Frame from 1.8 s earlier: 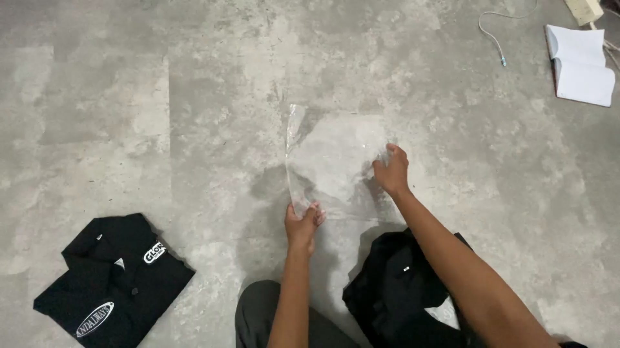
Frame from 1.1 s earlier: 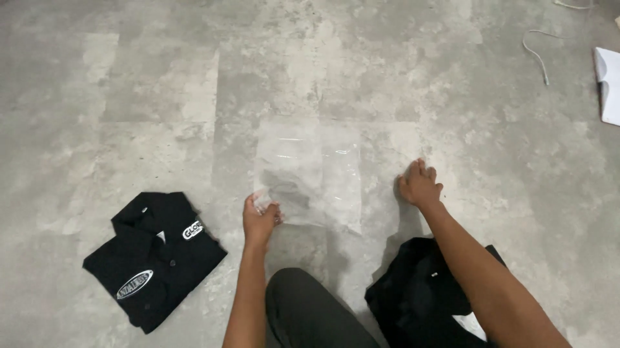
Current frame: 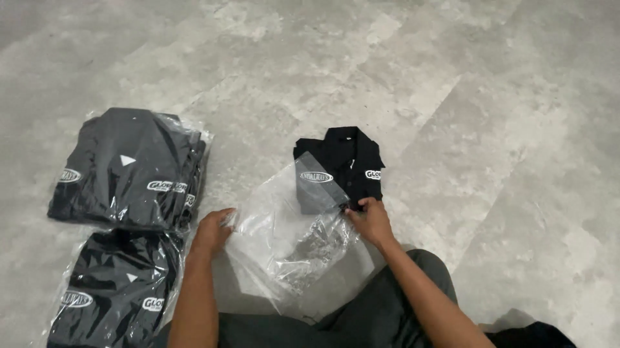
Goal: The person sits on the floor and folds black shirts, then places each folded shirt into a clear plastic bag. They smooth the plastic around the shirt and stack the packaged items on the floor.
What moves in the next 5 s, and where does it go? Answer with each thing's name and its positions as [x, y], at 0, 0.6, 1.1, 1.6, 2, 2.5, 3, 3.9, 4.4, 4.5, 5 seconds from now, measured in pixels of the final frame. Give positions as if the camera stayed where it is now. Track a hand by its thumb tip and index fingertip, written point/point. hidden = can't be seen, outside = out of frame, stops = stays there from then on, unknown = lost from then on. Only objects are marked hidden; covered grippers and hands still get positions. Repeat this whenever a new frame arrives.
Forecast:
clear plastic bag: [289, 230] [262, 233] [261, 236] [269, 242] [269, 243] [309, 235] [332, 239] [282, 211] [263, 221] [264, 223] [270, 221]
left hand: [230, 227]/[234, 208] [311, 232]/[299, 214] [307, 235]/[303, 234] [341, 280]/[321, 223] [319, 258]/[321, 226] [338, 262]/[345, 238] [320, 239]/[321, 220] [269, 153]/[257, 124] [285, 228]/[275, 212] [285, 227]/[275, 213] [289, 233]/[282, 213]
right hand: [348, 211]/[361, 202] [320, 234]/[324, 236] [321, 243]/[317, 241] [349, 225]/[331, 221] [369, 222]/[361, 218] [356, 224]/[347, 212] [355, 223]/[350, 216] [285, 241]/[284, 240] [303, 233]/[301, 245] [338, 217]/[334, 229] [365, 180]/[377, 183]

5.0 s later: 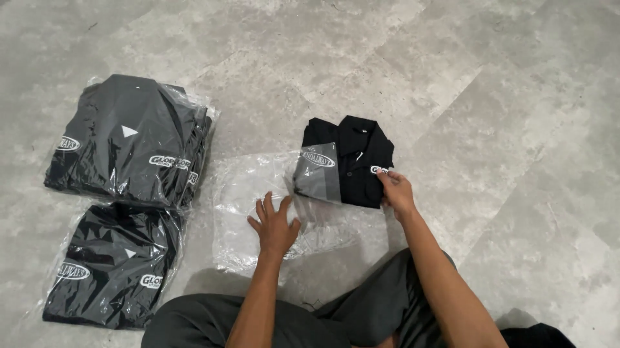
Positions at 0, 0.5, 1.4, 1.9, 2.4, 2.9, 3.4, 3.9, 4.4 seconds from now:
folded black shirt with white logos: [345, 164] [370, 168] [390, 177] [390, 176] [390, 183] [401, 183] [412, 173] [412, 192] [419, 184]
left hand: [295, 221]/[289, 200] [291, 221]/[282, 199] [297, 222]/[287, 201] [355, 167]/[349, 146] [364, 175]/[351, 145] [376, 164]/[374, 147] [384, 180]/[390, 176] [373, 219]/[380, 207] [402, 200]/[401, 156]
right hand: [377, 172]/[388, 175] [388, 190]/[393, 193] [361, 213]/[351, 228] [401, 170]/[405, 140] [402, 183]/[391, 142] [414, 177]/[414, 162] [427, 181]/[429, 183] [421, 222]/[417, 207] [421, 211]/[414, 187]

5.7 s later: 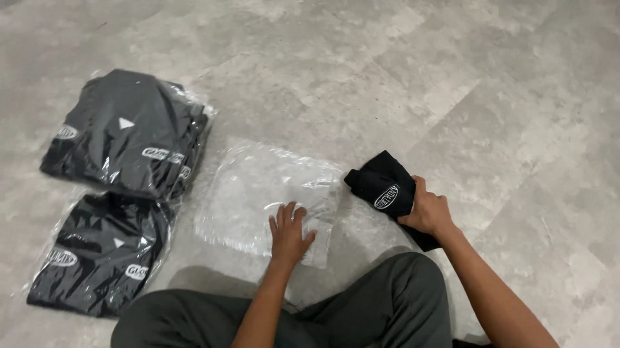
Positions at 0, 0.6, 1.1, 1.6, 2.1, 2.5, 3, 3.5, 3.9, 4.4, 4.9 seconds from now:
clear plastic bag: [269, 201] [265, 187] [262, 180] [275, 179] [263, 164] [240, 159] [250, 170] [257, 152] [268, 161] [278, 171] [276, 172]
folded black shirt with white logos: [389, 193] [338, 197] [347, 195] [327, 202] [300, 188] [287, 184] [288, 194] [291, 181] [298, 182] [291, 171] [266, 164]
left hand: [314, 232]/[304, 212] [290, 213]/[289, 213] [285, 191]/[284, 191] [303, 193]/[303, 194] [316, 196]/[314, 196] [290, 181]/[292, 182] [316, 198]/[314, 199] [311, 202]/[307, 188] [305, 218]/[270, 211] [305, 231]/[299, 215] [307, 238]/[307, 223]
right hand: [398, 220]/[412, 184] [358, 224]/[361, 180] [370, 222]/[372, 178] [344, 231]/[349, 194] [326, 215]/[328, 189] [308, 208]/[316, 174] [311, 217]/[319, 187] [305, 199]/[315, 174] [309, 206]/[325, 176] [294, 185]/[317, 163] [280, 176]/[290, 154]

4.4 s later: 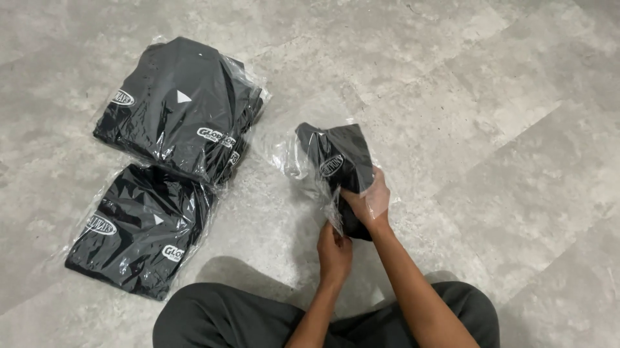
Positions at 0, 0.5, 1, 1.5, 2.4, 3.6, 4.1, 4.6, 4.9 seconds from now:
clear plastic bag: [325, 169] [322, 171] [319, 173] [317, 173] [346, 174] [347, 177] [347, 176] [348, 168] [348, 167]
folded black shirt with white logos: [341, 172] [315, 161] [313, 168] [310, 167] [346, 163] stops
left hand: [343, 237]/[338, 218] [344, 244]/[345, 229] [344, 243]/[330, 222] [337, 247]/[321, 229] [309, 247]/[300, 230] [301, 236]/[314, 230] [294, 248]/[302, 240] [298, 209]/[300, 217] [298, 197]/[300, 200]
right hand: [342, 188]/[368, 168] [328, 176]/[340, 153] [346, 168]/[342, 152] [297, 210]/[301, 160] [328, 195]/[346, 166] [399, 228]/[395, 223] [410, 243]/[405, 234] [415, 208]/[411, 210] [410, 194]/[404, 195]

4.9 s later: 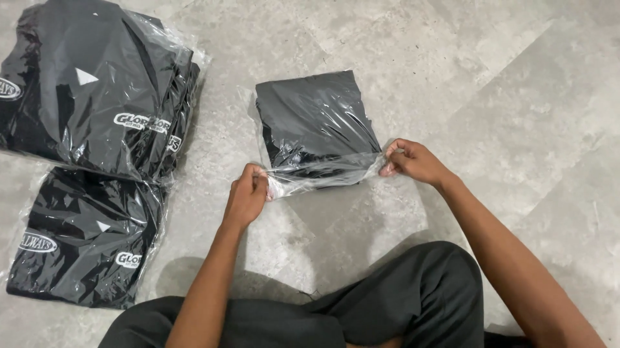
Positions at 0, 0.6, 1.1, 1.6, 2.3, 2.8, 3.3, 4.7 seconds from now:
clear plastic bag: [316, 133] [313, 130] [313, 130] [313, 130] [313, 130] [320, 129] [316, 138] [343, 170]
folded black shirt with white logos: [316, 130] [316, 130] [316, 130] [316, 130] [316, 130] [320, 129] [316, 137] [343, 170]
left hand: [261, 178]/[265, 180] [256, 161]/[241, 159] [325, 160]/[322, 126] [322, 153]/[323, 123] [322, 151]/[321, 123] [326, 138]/[328, 113] [339, 173]/[344, 169] [334, 162]/[333, 126]
right hand: [386, 157]/[380, 157] [383, 145]/[389, 136] [326, 157]/[319, 121] [327, 151]/[318, 119] [328, 147]/[319, 118] [354, 97]/[366, 78] [338, 101]/[343, 80] [345, 168]/[354, 133]

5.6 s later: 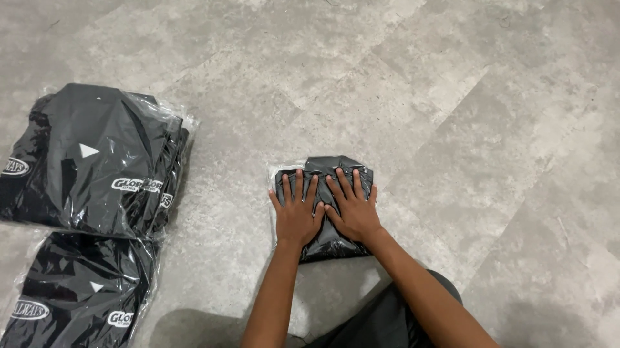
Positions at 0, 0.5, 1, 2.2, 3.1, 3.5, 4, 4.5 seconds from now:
clear plastic bag: [323, 209] [323, 209] [326, 210] [80, 279] [98, 285] [79, 297] [63, 303] [63, 303]
folded black shirt with white logos: [324, 209] [324, 209] [327, 210] [80, 278] [99, 285] [79, 297] [63, 303] [63, 303]
left hand: [321, 203]/[316, 176] [321, 203]/[316, 177] [291, 204]/[270, 203] outside/[8, 283] [49, 263]/[47, 257] [44, 262]/[18, 245] [88, 283]/[67, 251] [101, 277]/[85, 245]
right hand: [326, 206]/[326, 178] [325, 206]/[327, 178] [354, 192]/[375, 190] [126, 242]/[149, 235] [124, 278]/[144, 280] [134, 265]/[156, 293] [89, 329]/[84, 274] [98, 323]/[95, 267]

